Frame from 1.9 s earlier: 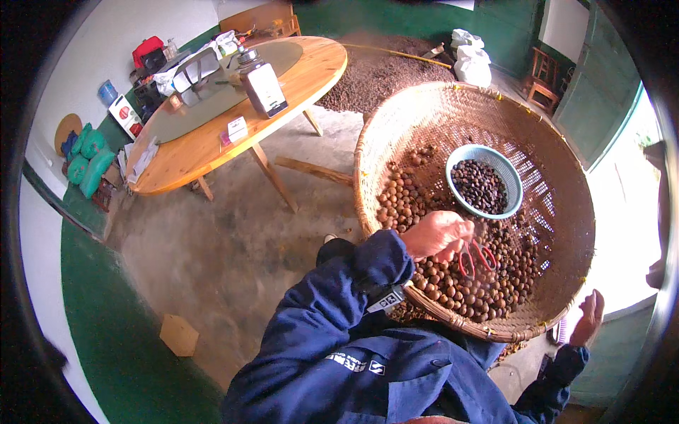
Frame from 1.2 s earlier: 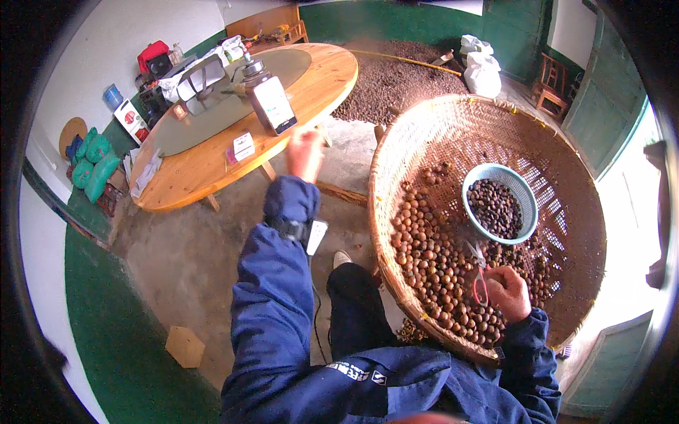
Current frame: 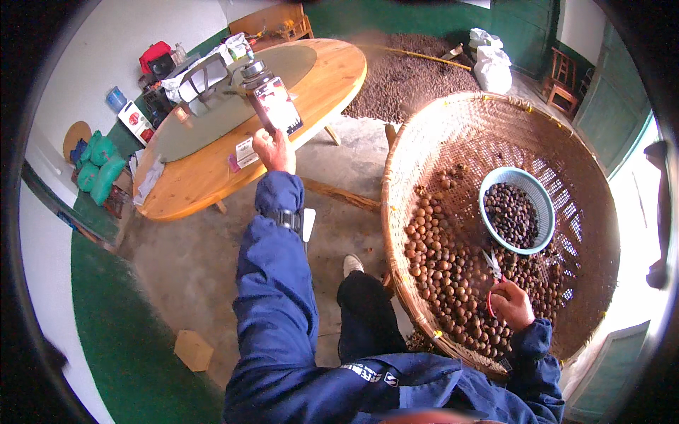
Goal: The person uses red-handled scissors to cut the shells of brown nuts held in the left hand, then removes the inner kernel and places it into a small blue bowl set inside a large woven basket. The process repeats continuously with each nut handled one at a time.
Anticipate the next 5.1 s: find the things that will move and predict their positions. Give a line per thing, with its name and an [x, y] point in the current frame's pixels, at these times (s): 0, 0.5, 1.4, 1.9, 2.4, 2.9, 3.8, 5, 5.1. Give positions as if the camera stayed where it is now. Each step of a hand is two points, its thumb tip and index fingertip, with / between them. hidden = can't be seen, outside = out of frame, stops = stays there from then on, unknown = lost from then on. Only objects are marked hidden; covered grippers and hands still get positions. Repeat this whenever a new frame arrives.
red-handled scissors: [495, 281] [500, 295] [497, 283] [492, 284] [506, 295] [556, 271] [516, 285] [516, 282] [516, 277]
left hand: [275, 128]/[268, 130] [522, 249]/[522, 258] [505, 233]/[505, 244] [508, 244]/[510, 246] [504, 238]/[506, 240] [496, 222]/[502, 244] [501, 247]/[507, 255] [503, 239]/[506, 264] [509, 245]/[510, 267]
right hand: [494, 297]/[494, 293] [513, 282]/[513, 275] [499, 300]/[506, 285] [492, 297]/[503, 275] [508, 312]/[507, 299] [541, 310]/[547, 267] [505, 310]/[521, 272] [507, 306]/[516, 279] [510, 305]/[518, 276]

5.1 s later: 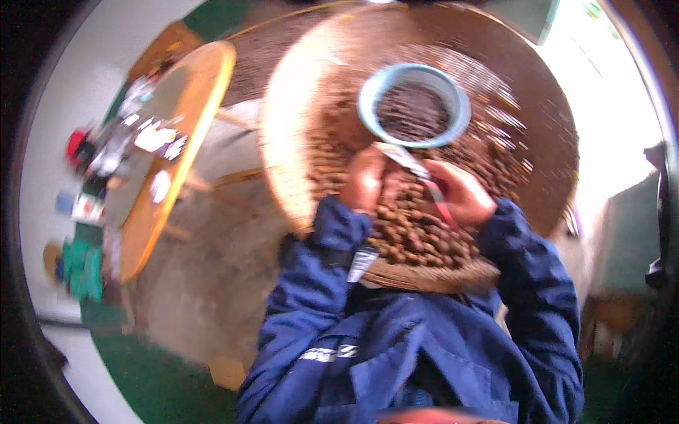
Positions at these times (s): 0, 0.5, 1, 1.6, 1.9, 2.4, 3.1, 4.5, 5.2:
red-handled scissors: [418, 173] [427, 177] [423, 183] [422, 183] [421, 184] [426, 182] [420, 177] [416, 224] [416, 224]
brown nut: [386, 151] [396, 150] [389, 150] [384, 148] [382, 147] [390, 144] [381, 148] hidden [424, 177]
left hand: [378, 143]/[400, 166] [385, 141]/[402, 163] [377, 148]/[394, 160] [368, 144]/[390, 165] [366, 143]/[388, 166] [385, 143]/[397, 160] [368, 145]/[390, 159] [419, 166]/[430, 182] [418, 179]/[424, 199]
right hand: [428, 206]/[423, 170] [429, 207]/[427, 168] [423, 214]/[422, 176] [423, 211]/[419, 178] [426, 211]/[422, 182] [425, 208]/[424, 176] [425, 206]/[424, 170] [424, 176]/[417, 169] [431, 179]/[423, 178]

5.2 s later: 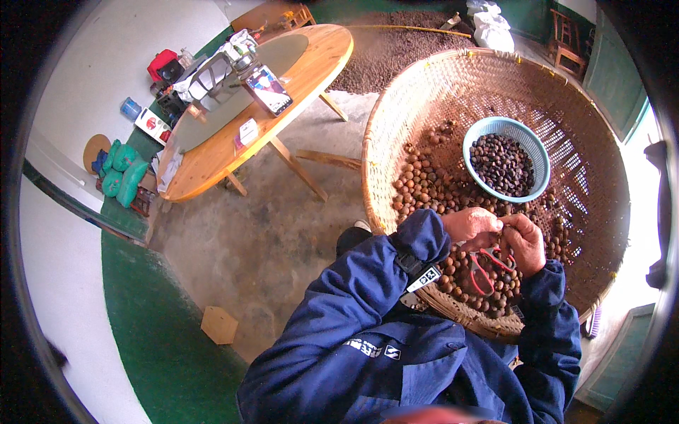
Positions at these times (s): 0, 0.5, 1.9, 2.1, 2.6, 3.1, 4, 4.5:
left hand: [496, 224]/[493, 244] [495, 218]/[496, 232] [497, 214]/[501, 218] [498, 218]/[502, 226] [501, 223]/[501, 236] [503, 225]/[503, 231] [499, 216]/[503, 234] [501, 219]/[501, 240]
right hand: [506, 229]/[499, 226] [512, 226]/[507, 227] [498, 220]/[501, 207] [501, 223]/[504, 213] [502, 232]/[499, 220] stops

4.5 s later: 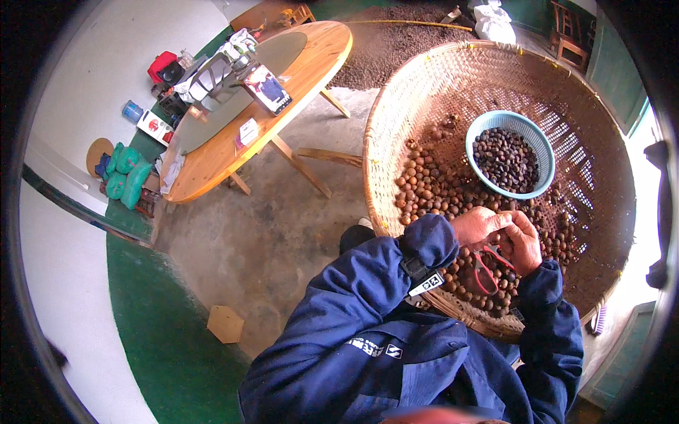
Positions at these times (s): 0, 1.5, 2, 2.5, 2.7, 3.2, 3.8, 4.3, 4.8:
left hand: [505, 217]/[505, 237] [507, 221]/[503, 236] [504, 211]/[496, 235] [502, 209]/[497, 233] [503, 214]/[494, 230] [505, 217]/[499, 234] [505, 219]/[499, 241] [503, 215]/[498, 235] [497, 205]/[498, 225]
right hand: [507, 221]/[501, 221] [506, 236]/[504, 222] [508, 231]/[503, 222] [505, 223]/[500, 222] [501, 224]/[499, 222] [502, 229]/[497, 222] [508, 231]/[505, 225] [520, 224]/[517, 224] [512, 214]/[510, 216]

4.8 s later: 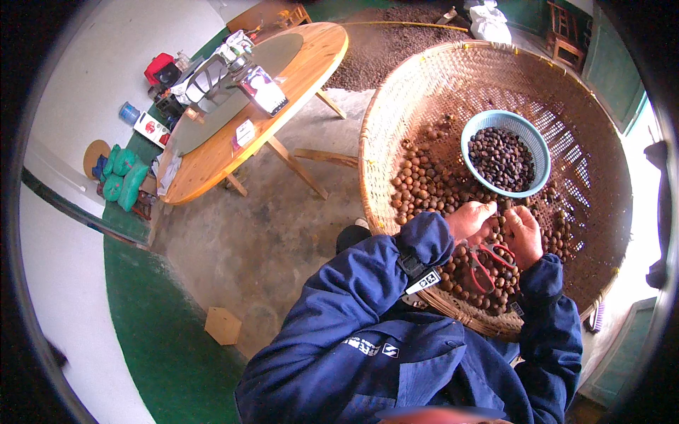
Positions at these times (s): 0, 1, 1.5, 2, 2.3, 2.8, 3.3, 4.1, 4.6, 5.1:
brown nut: [493, 217] [495, 223] [495, 225] [490, 220] hidden hidden hidden hidden hidden [474, 202]
left hand: [493, 204]/[494, 224] [494, 226]/[489, 238] [493, 218]/[484, 233] [490, 210]/[487, 229] [494, 217]/[494, 231] [490, 224]/[488, 239] [488, 213]/[489, 224] [493, 218]/[493, 229] [492, 217]/[496, 228] [477, 191]/[484, 203]
right hand: [508, 212]/[506, 215] [497, 232]/[496, 222] [502, 227]/[498, 223] [500, 225]/[495, 217] [496, 229]/[492, 219] [490, 234]/[496, 229] [490, 226]/[494, 219] [498, 224]/[500, 226] [501, 229]/[501, 229] [503, 229]/[501, 232]

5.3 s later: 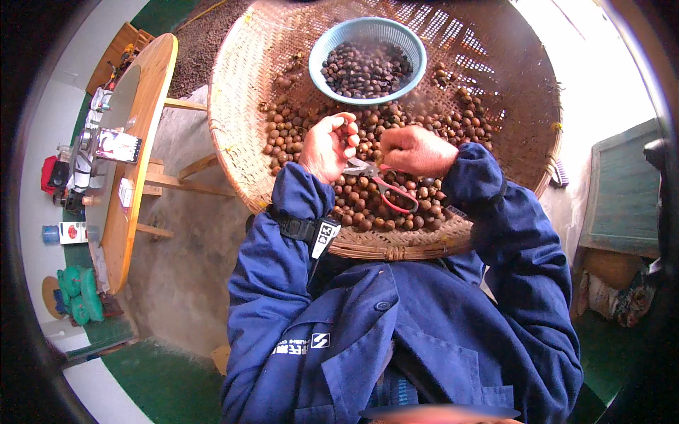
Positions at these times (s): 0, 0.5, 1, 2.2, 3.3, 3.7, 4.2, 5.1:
left hand: [337, 118]/[350, 118] [322, 112]/[345, 121] [333, 64]/[344, 69] [350, 104]/[366, 118] [377, 131]/[378, 134] [378, 130]/[379, 133] [393, 131]/[391, 135] [364, 108]/[385, 125]
right hand: [389, 160]/[389, 160] [385, 192]/[392, 187] [382, 192]/[389, 187] [393, 116]/[394, 119] [538, 201]/[535, 201] [471, 148]/[466, 139] [444, 150]/[440, 134] [382, 135]/[387, 121]

